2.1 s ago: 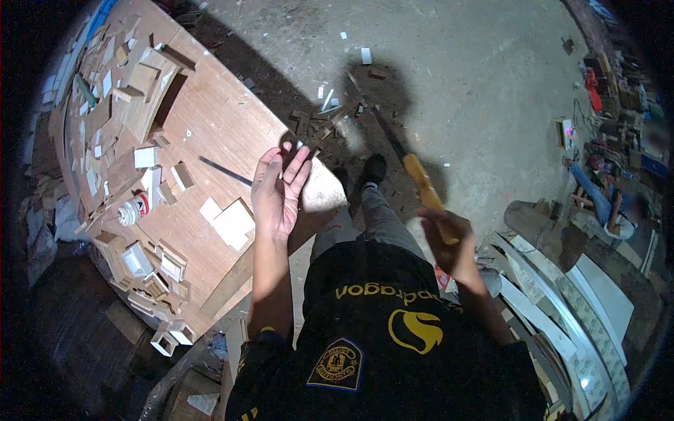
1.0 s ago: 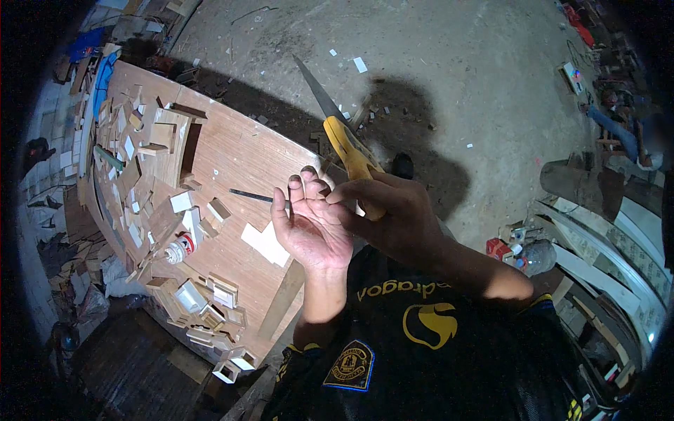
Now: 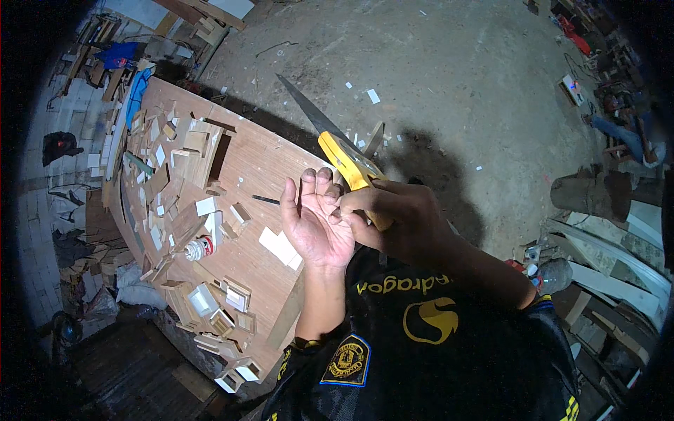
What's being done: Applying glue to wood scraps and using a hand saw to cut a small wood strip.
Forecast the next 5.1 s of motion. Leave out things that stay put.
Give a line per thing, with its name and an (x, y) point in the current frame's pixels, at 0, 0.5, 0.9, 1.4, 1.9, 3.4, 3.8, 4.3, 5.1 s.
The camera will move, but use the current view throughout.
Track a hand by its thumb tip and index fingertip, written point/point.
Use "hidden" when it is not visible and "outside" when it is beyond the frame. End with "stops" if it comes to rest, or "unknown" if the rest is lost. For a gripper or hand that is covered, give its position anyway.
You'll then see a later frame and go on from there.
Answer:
hand saw with yellow handle: (331, 143) (329, 144) (328, 146) (330, 136) (348, 120) (334, 107) (326, 114) (331, 108) (338, 104)
left hand: (286, 183)/(309, 176) (282, 185)/(306, 177) (255, 193)/(281, 184) (242, 201)/(278, 184) (255, 198)/(296, 174) (237, 183)/(273, 163) (239, 183)/(277, 164) (240, 182)/(278, 163) (236, 188)/(270, 168)
right hand: (354, 225)/(351, 208) (352, 228)/(351, 212) (354, 219)/(348, 204) (357, 220)/(354, 204) (366, 203)/(371, 190) (356, 191)/(352, 175) (356, 194)/(353, 181) (357, 194)/(358, 183) (359, 186)/(359, 167)

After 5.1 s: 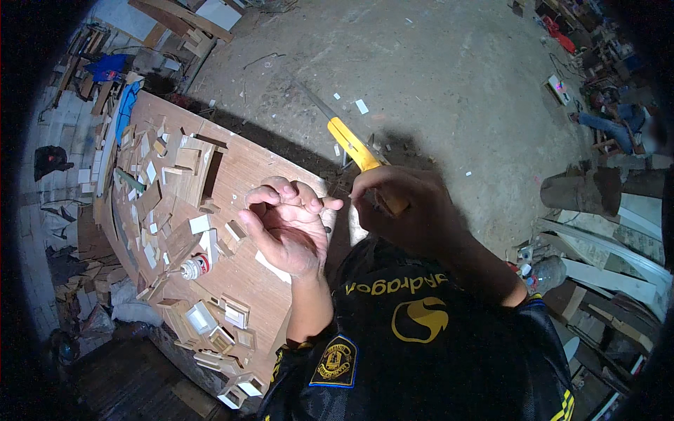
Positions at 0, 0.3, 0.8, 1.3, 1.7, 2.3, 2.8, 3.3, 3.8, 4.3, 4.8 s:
hand saw with yellow handle: (338, 127) (372, 122) (412, 142) (423, 144) (415, 144) (389, 163) (359, 184) (361, 189) stops
long thin wood strip: (370, 150) (370, 150) (353, 162) (356, 160) (357, 161) (353, 164) (340, 167) (338, 167) (339, 165) stops
left hand: (238, 217)/(273, 196) (235, 195)/(259, 182) (333, 204)/(320, 194) (330, 202)/(330, 195) (332, 205)/(332, 198) (321, 180)/(315, 178) stops
right hand: (361, 209)/(362, 192) (390, 178)/(379, 160) (425, 177)/(418, 162) (432, 178)/(428, 166) (426, 177)/(420, 168) (408, 194)/(402, 171) (385, 213)/(373, 190) (387, 217)/(376, 198) (390, 219)/(380, 204) (388, 224)/(376, 209) (392, 220)/(383, 205)

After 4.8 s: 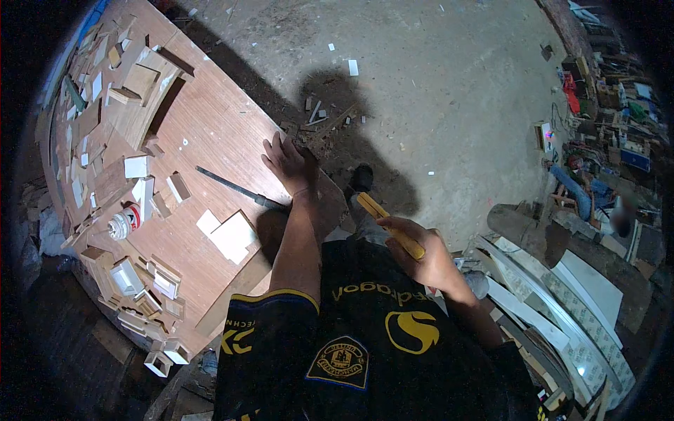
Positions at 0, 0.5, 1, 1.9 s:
hand saw with yellow handle: (364, 200) (365, 199) (367, 200) (347, 180)
left hand: (296, 147)/(288, 137) (298, 147)/(287, 136) (295, 147)/(287, 136) (313, 146)/(291, 141)
right hand: (389, 245)/(383, 224) (391, 243)/(385, 222) (393, 245)/(386, 224) (366, 228)/(361, 200)

